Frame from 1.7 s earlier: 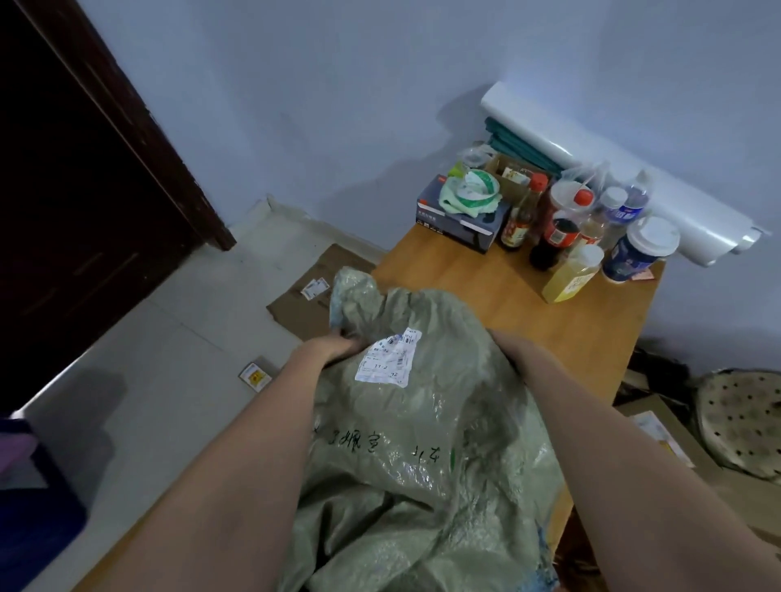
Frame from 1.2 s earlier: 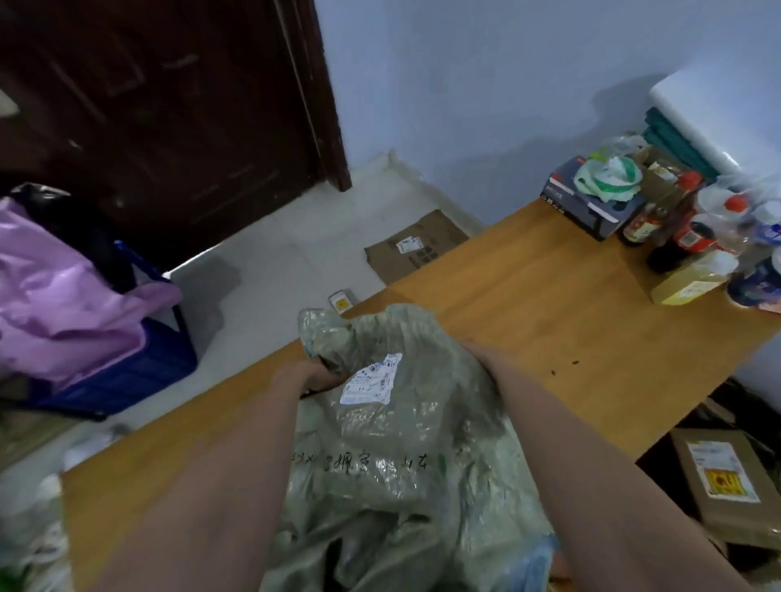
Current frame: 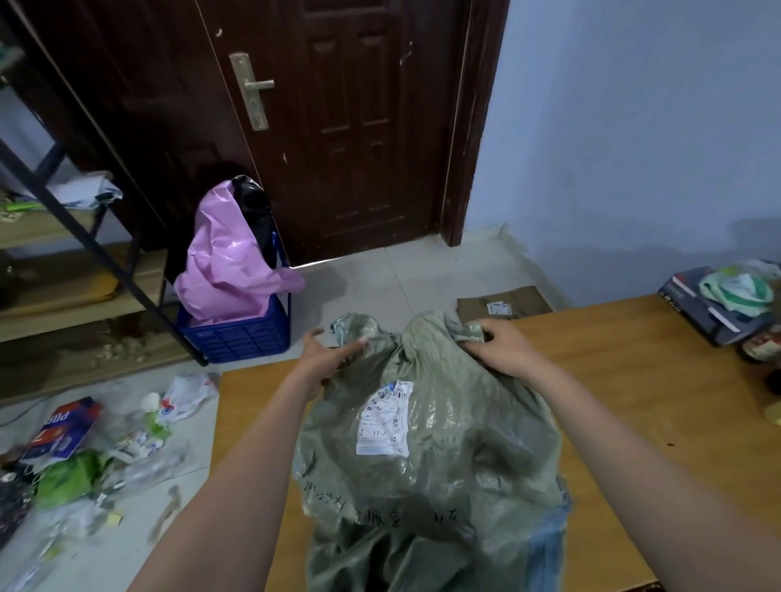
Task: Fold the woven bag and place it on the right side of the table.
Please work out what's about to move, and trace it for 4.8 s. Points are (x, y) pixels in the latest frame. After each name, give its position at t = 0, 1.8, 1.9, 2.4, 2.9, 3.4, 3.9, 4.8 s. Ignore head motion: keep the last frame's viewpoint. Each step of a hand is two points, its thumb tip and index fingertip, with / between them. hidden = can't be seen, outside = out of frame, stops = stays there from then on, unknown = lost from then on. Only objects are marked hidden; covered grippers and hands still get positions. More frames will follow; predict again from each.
green woven bag: (430, 458) (403, 386) (410, 383) (402, 393) (392, 408) (386, 410) (386, 406) (401, 380)
left hand: (369, 339)/(332, 334) (387, 223)/(413, 237) (385, 214)/(428, 237) (439, 309)/(443, 286) (316, 230)/(309, 190) (431, 304)/(440, 290) (435, 281)/(379, 290) (453, 282)/(434, 199)
right hand: (454, 347)/(459, 344) (413, 239)/(418, 220) (431, 220)/(438, 208) (401, 222)/(397, 212) (361, 291)/(350, 249) (368, 265)/(382, 258) (391, 255)/(408, 258) (395, 172)/(408, 189)

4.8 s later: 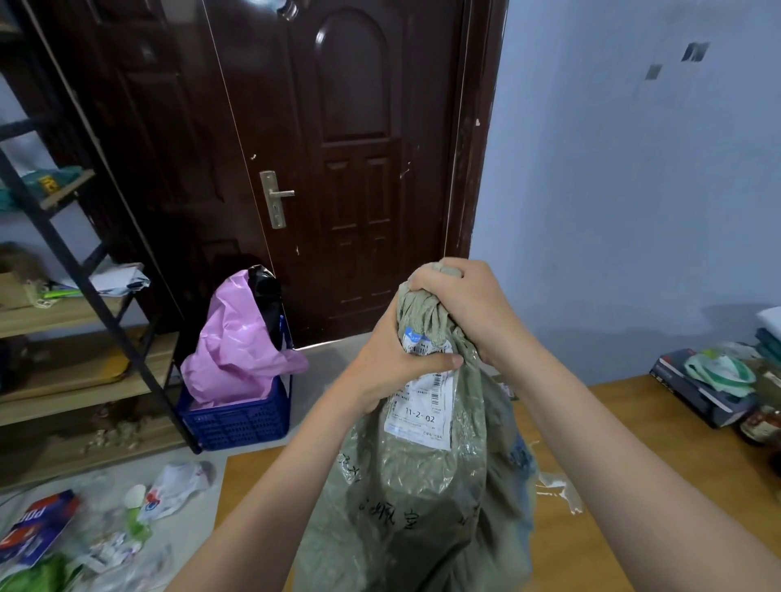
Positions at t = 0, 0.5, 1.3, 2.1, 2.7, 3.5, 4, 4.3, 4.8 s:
green woven bag: (417, 452) (427, 445) (423, 457) (428, 443) (429, 447) (425, 457) (430, 446) (434, 431) (438, 413)
left hand: (457, 365)/(439, 299) (459, 349)/(445, 291) (434, 343)/(439, 318) (458, 389)/(425, 274) (461, 365)/(430, 308) (446, 372)/(420, 313) (447, 384)/(418, 284) (462, 359)/(426, 265) (467, 324)/(429, 233)
right hand: (410, 281)/(419, 292) (410, 269)/(414, 280) (385, 324)/(401, 279) (428, 287)/(429, 288) (432, 290)/(423, 314) (408, 334)/(423, 306) (425, 306)/(439, 293) (429, 274)/(445, 263) (434, 239)/(449, 233)

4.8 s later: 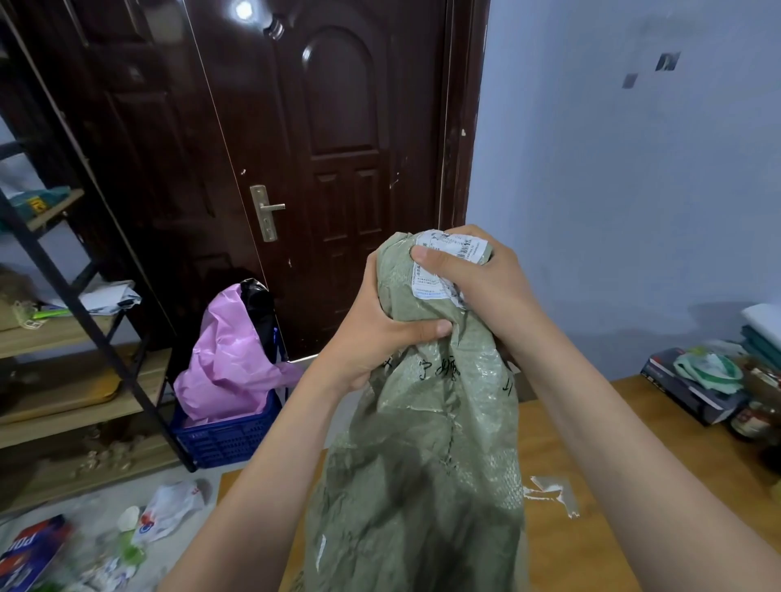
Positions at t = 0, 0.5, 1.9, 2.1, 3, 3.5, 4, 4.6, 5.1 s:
green woven bag: (425, 421) (424, 413) (421, 444) (425, 438) (426, 402) (422, 401) (416, 409) (414, 419) (428, 400)
left hand: (450, 333)/(412, 245) (446, 316)/(418, 249) (428, 371)/(398, 280) (431, 374)/(388, 268) (448, 346)/(386, 226) (444, 332)/(392, 213) (437, 312)/(383, 254) (423, 292)/(395, 269) (444, 345)/(396, 250)
right hand: (414, 251)/(429, 245) (412, 239)/(423, 246) (415, 343)/(418, 266) (419, 327)/(422, 271) (425, 252)/(428, 250) (429, 249)/(410, 258) (449, 209)/(430, 218) (408, 332)/(408, 263) (425, 282)/(432, 238)

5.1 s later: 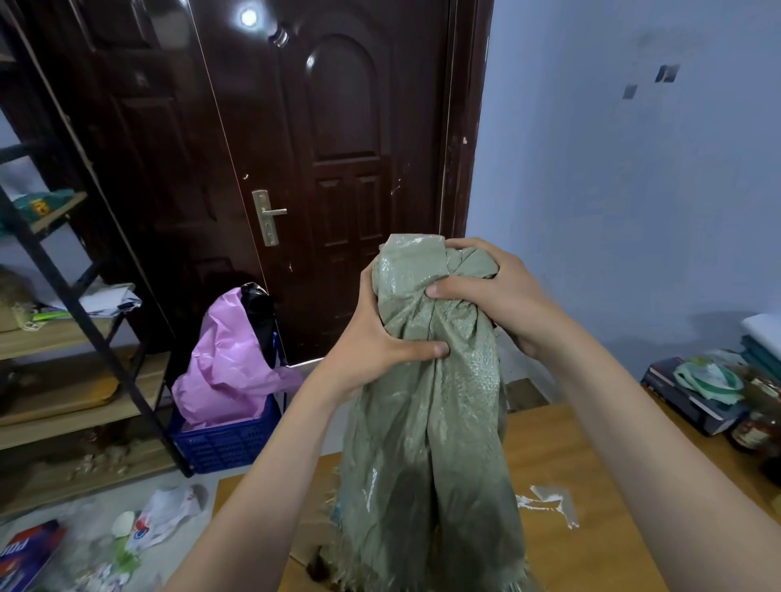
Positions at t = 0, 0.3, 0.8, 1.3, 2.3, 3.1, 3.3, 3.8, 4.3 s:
green woven bag: (430, 409) (433, 390) (434, 401) (430, 409) (414, 408) (417, 395) (414, 383) (410, 382) (415, 402)
left hand: (445, 354)/(398, 259) (451, 326)/(402, 247) (445, 343)/(395, 250) (440, 338)/(399, 272) (425, 320)/(388, 277) (439, 367)/(369, 253) (443, 354)/(369, 235) (448, 330)/(384, 247) (428, 293)/(365, 260)
right hand: (428, 291)/(435, 247) (435, 266)/(434, 238) (427, 281)/(426, 266) (426, 280)/(420, 278) (398, 316)/(411, 228) (430, 271)/(430, 230) (440, 252)/(436, 243) (446, 252)/(417, 264) (402, 358)/(436, 229)

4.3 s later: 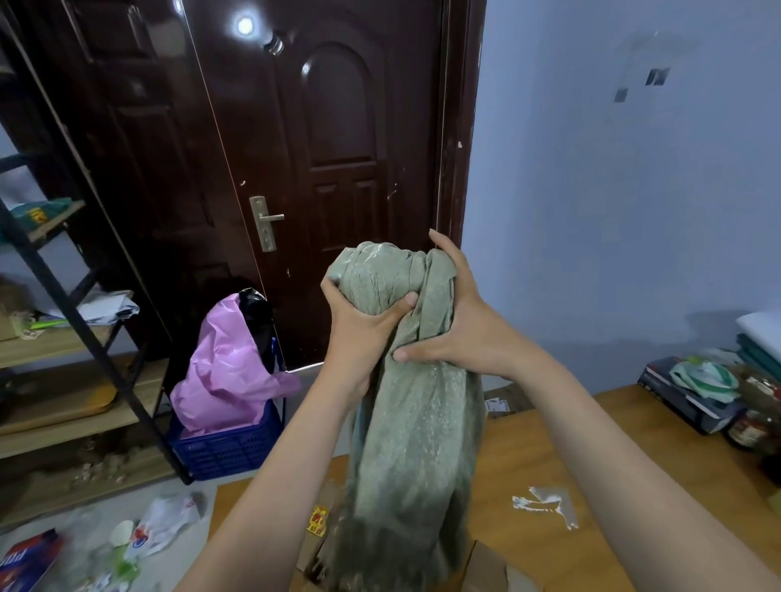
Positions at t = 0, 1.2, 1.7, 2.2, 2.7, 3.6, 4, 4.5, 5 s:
green woven bag: (409, 403) (442, 412) (456, 405) (450, 387) (452, 384) (459, 358) (488, 348) (572, 332) (650, 384)
left hand: (420, 296)/(358, 264) (461, 331)/(401, 266) (477, 380)/(433, 292) (474, 343)/(422, 308) (458, 324)/(448, 347) (449, 339)/(419, 303) (478, 321)/(449, 306) (584, 344)/(536, 298) (652, 394)/(635, 347)
right hand: (395, 360)/(428, 233) (449, 363)/(479, 254) (493, 346)/(491, 296) (494, 311)/(514, 296) (468, 376)/(481, 288) (460, 363)/(497, 295) (493, 355)/(526, 297) (584, 336)/(603, 315) (670, 399)/(675, 384)

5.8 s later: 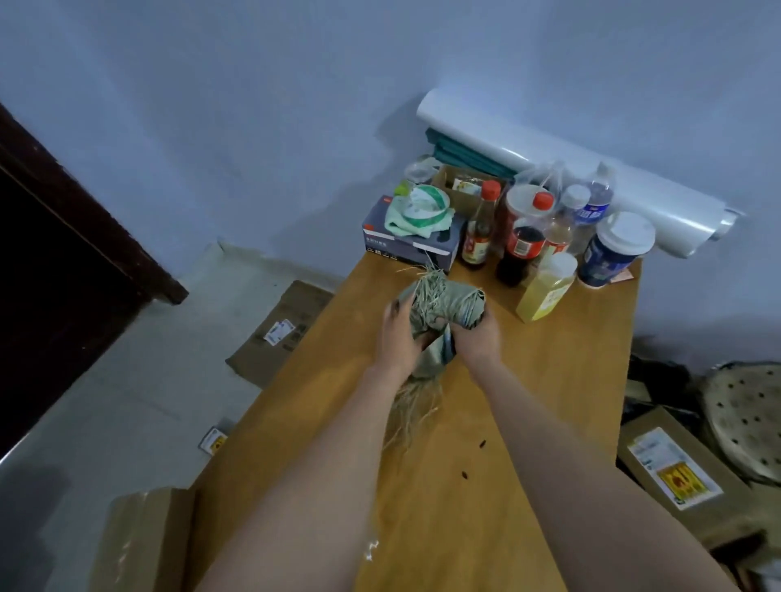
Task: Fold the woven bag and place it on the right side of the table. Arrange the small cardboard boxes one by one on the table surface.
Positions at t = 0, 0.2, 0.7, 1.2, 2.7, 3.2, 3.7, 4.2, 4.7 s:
green woven bag: (439, 315) (445, 297) (448, 288) (436, 294) hidden hidden hidden hidden hidden
left hand: (430, 332)/(412, 291) (432, 318)/(418, 276) (437, 307)/(430, 270) (378, 292)/(372, 268) unknown
right hand: (442, 321)/(467, 302) (441, 299)/(471, 287) (455, 300)/(491, 295) (430, 270)/(483, 245) outside outside outside outside outside

